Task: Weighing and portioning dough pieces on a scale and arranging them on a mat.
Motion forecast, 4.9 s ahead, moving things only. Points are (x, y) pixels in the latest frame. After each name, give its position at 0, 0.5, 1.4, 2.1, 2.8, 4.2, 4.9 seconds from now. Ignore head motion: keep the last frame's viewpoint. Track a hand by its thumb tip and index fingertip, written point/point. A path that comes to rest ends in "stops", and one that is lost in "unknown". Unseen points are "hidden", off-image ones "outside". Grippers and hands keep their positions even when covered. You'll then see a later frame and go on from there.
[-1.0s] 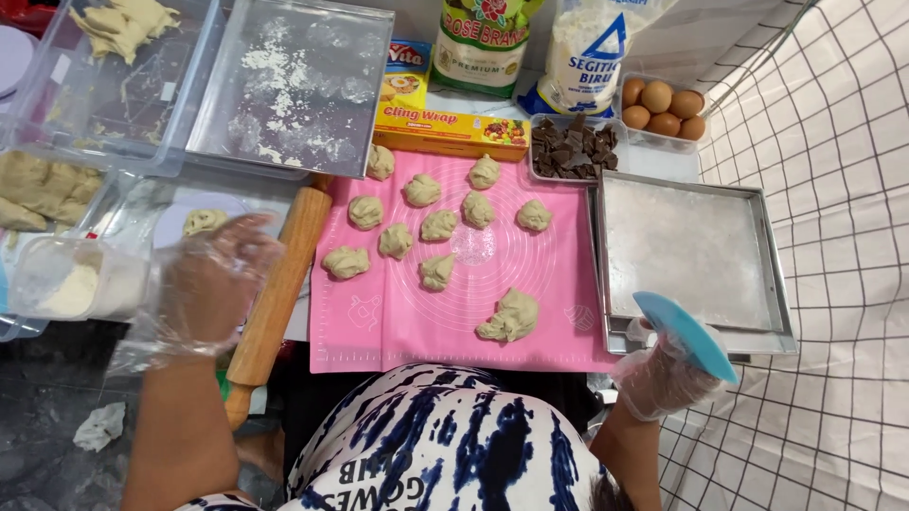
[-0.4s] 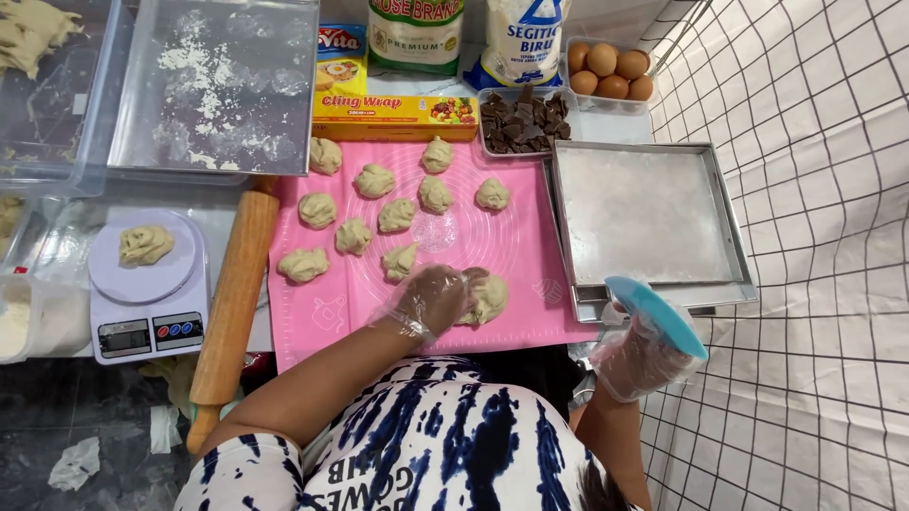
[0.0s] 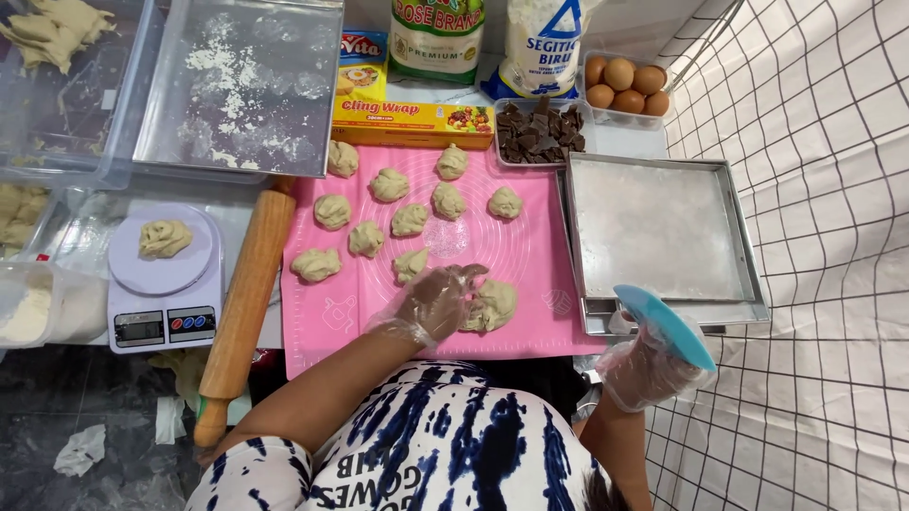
blue dough scraper: (666, 326) (655, 310) stops
left hand: (455, 272)/(478, 266) (403, 309)/(396, 292) (164, 251)/(161, 250) (152, 254)/(140, 255) (113, 292)/(164, 234) (132, 277)/(144, 269) (32, 234)/(26, 240)
right hand: (624, 362)/(694, 332) (620, 324)/(694, 312) (636, 301)/(687, 310) (639, 304)/(671, 311) (641, 303)/(683, 314) (643, 295)/(662, 305) (636, 301)/(678, 319)

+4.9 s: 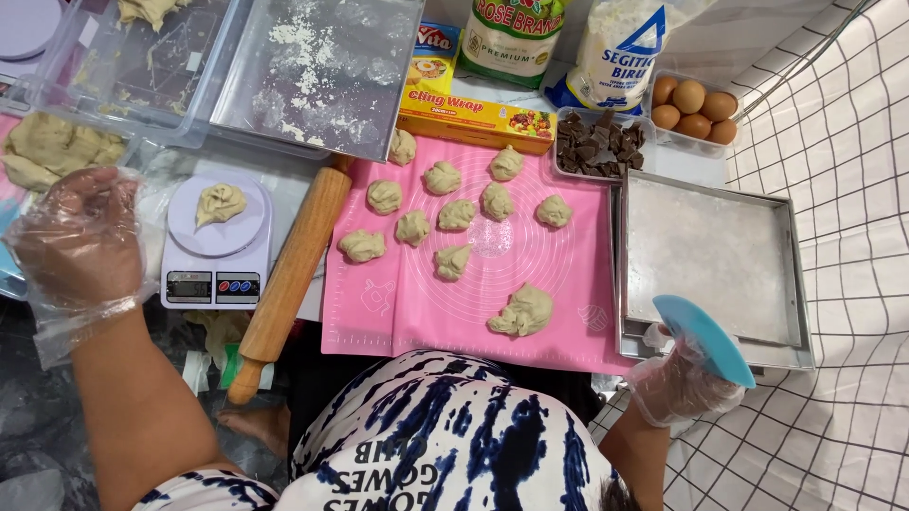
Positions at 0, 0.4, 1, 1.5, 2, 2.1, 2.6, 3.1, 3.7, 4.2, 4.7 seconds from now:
blue dough scraper: (706, 339) (699, 337) (708, 346) (697, 333) (701, 341) (701, 342) (695, 337) (697, 339) (690, 333) (679, 328) (675, 329)
small pale dough piece: (220, 203) (220, 203) (220, 203) (220, 203) (220, 203) (220, 203) (220, 197) (221, 193) (183, 200) (221, 207) (352, 211)
left hand: (123, 178)/(117, 182) (330, 232)/(353, 231) (522, 321)/(541, 318) (515, 319)/(529, 324) (524, 342)/(521, 330) (524, 335)/(526, 326) (288, 189)/(249, 153) (237, 188)/(211, 194) (199, 206)/(174, 183) (229, 207)/(225, 195) (316, 189)/(349, 184)
right hand: (685, 328)/(733, 352) (691, 327)/(715, 340) (671, 356)/(737, 353) (628, 378)/(726, 356) (661, 354)/(725, 352) (670, 349)/(722, 349) (682, 337)/(702, 341) (660, 352)/(711, 347) (684, 345)/(702, 344) (692, 346)/(705, 339) (696, 352)/(693, 343)

